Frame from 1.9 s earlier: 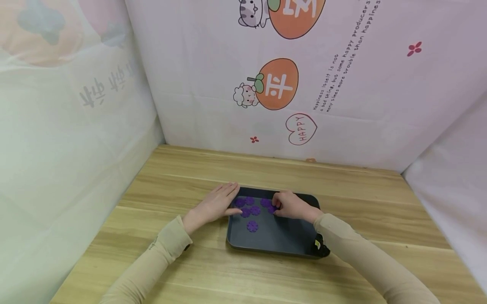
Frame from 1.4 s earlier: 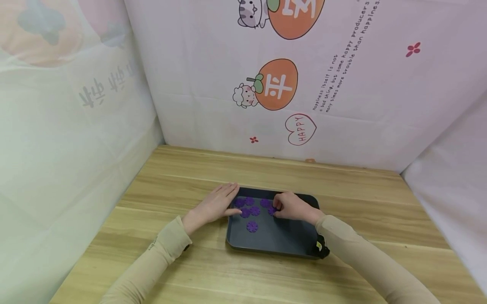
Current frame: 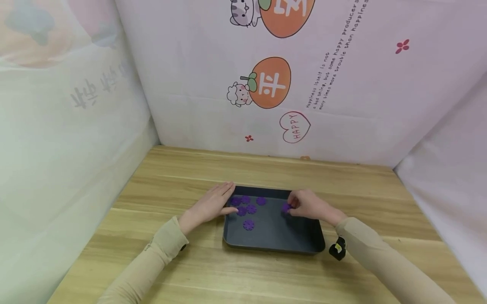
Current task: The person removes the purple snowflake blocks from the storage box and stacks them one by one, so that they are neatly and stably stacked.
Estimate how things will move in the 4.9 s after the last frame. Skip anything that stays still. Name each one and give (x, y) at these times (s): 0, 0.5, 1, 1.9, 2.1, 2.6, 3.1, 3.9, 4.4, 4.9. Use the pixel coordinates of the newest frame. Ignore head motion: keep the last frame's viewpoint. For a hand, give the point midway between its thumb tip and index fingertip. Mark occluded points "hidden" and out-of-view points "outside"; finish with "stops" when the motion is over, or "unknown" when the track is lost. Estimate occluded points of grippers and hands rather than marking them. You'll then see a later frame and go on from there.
purple snowflake block: (287, 208) (299, 207) (307, 208) (327, 213) (330, 215) (334, 217) (340, 220) stops
right hand: (294, 209) (306, 208) (315, 210) (334, 216) (336, 218) (341, 221) (346, 224) stops

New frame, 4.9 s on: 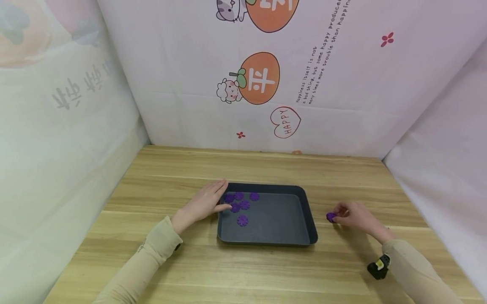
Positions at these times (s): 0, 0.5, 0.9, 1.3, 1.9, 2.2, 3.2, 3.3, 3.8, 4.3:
right hand: (339, 218) (334, 213) (326, 207) (317, 202) (304, 198) (294, 196) (270, 195) (268, 196) (262, 198) (260, 199)

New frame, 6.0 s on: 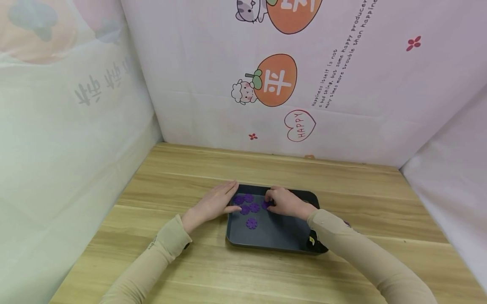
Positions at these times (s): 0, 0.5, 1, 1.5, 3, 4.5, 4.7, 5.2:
purple snowflake block: (267, 204) (267, 205) (271, 205) (277, 206) (308, 205) (341, 216) (343, 218) (344, 221)
right hand: (272, 206) (273, 207) (277, 206) (283, 206) (316, 206) (346, 220) (348, 222) (351, 224)

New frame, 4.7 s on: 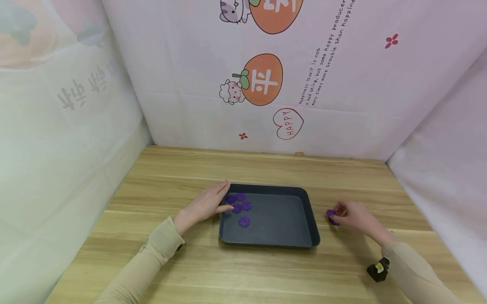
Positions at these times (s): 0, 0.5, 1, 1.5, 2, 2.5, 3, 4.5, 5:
right hand: (336, 216) (339, 218) (341, 219) (341, 220) (339, 221) (339, 222) (333, 212) (281, 200) (270, 199)

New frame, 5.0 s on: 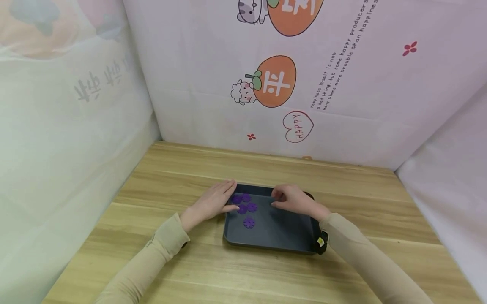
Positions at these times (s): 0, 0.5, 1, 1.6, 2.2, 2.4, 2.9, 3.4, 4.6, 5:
purple snowflake block: (252, 207) (252, 207) (252, 207) (252, 207) (252, 207) (252, 207) (252, 207) (253, 207) (262, 209) (270, 208)
right hand: (278, 202) (268, 203) (262, 205) (259, 207) (258, 208) (258, 208) (258, 207) (258, 207) (269, 210) (276, 209)

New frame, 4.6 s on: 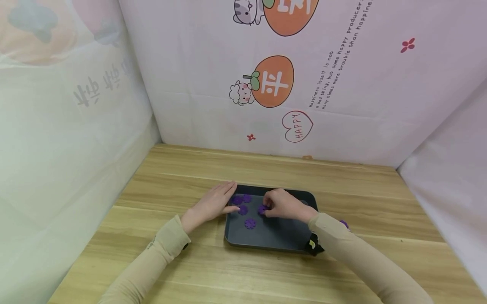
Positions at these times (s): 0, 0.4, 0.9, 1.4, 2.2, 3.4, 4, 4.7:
purple snowflake block: (263, 209) (270, 208) (280, 210) (292, 210) (312, 209) (336, 216) (341, 221) (342, 221)
right hand: (269, 210) (276, 209) (287, 211) (298, 211) (319, 212) (342, 220) (349, 224) (349, 226)

